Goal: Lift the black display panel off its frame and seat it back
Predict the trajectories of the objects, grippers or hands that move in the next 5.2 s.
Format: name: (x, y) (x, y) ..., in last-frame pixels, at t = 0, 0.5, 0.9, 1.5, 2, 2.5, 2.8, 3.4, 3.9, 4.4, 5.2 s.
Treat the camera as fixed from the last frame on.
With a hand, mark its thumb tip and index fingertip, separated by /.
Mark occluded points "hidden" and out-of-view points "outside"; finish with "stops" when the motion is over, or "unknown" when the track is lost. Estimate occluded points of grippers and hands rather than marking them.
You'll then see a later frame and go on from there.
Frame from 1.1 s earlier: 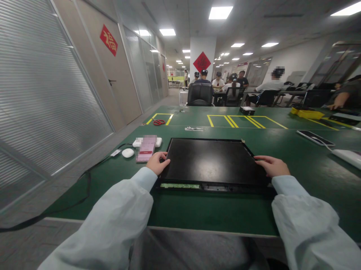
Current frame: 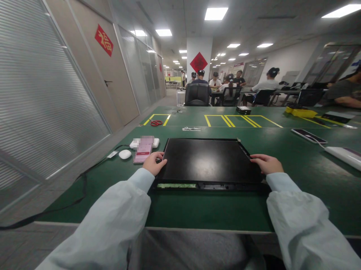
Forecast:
left hand: (167, 160)/(161, 162) (167, 160)/(160, 161) (167, 158)/(161, 159) (168, 157)/(162, 159) (166, 161)/(162, 162) (167, 162)/(165, 163) (168, 163)/(167, 161) (173, 169)/(169, 157) (177, 181)/(179, 165) (176, 181)/(179, 167) (169, 182)/(176, 165)

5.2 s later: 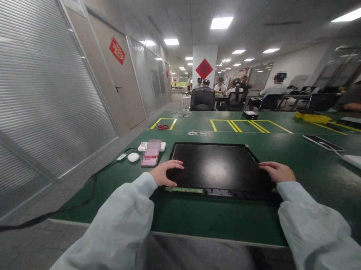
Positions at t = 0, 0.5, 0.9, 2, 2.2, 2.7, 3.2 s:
left hand: (175, 186)/(183, 169) (175, 185)/(183, 169) (179, 174)/(181, 167) (172, 161)/(172, 152) (172, 161)/(170, 152) (175, 160)/(171, 150) (176, 156)/(174, 155)

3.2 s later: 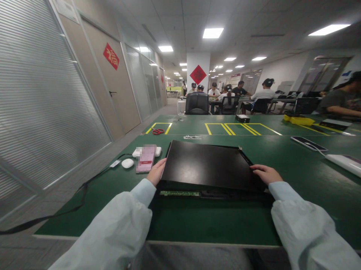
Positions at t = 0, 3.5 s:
black display panel: (208, 164) (279, 153)
left hand: (171, 161)/(169, 160) (174, 176)/(174, 171)
right hand: (254, 171)/(250, 169) (285, 165)/(304, 158)

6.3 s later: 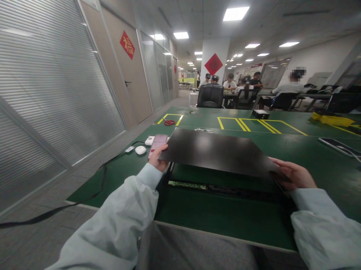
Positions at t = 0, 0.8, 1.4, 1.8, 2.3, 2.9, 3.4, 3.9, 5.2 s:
black display panel: (215, 149) (213, 154) (217, 157) (218, 158) (219, 160) (219, 161) (221, 160) (221, 164) (221, 164)
left hand: (169, 146)/(170, 143) (172, 150)/(173, 144) (176, 155)/(173, 151) (179, 157)/(177, 152) (180, 159)/(179, 150) (179, 158)/(180, 151) (182, 158)/(178, 152) (181, 163)/(178, 159) (178, 163)/(177, 151)

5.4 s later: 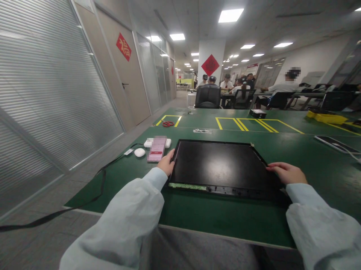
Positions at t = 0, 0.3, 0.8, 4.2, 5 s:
black display panel: (219, 164) (219, 161) (218, 161) (224, 149) (296, 148)
left hand: (176, 164)/(176, 150) (176, 161)/(174, 145) (176, 157)/(173, 146) (176, 150)/(176, 142) (184, 168)/(183, 160)
right hand: (272, 167)/(269, 168) (272, 167)/(269, 167) (272, 167)/(269, 167) (280, 159)/(275, 158) (298, 162)/(320, 154)

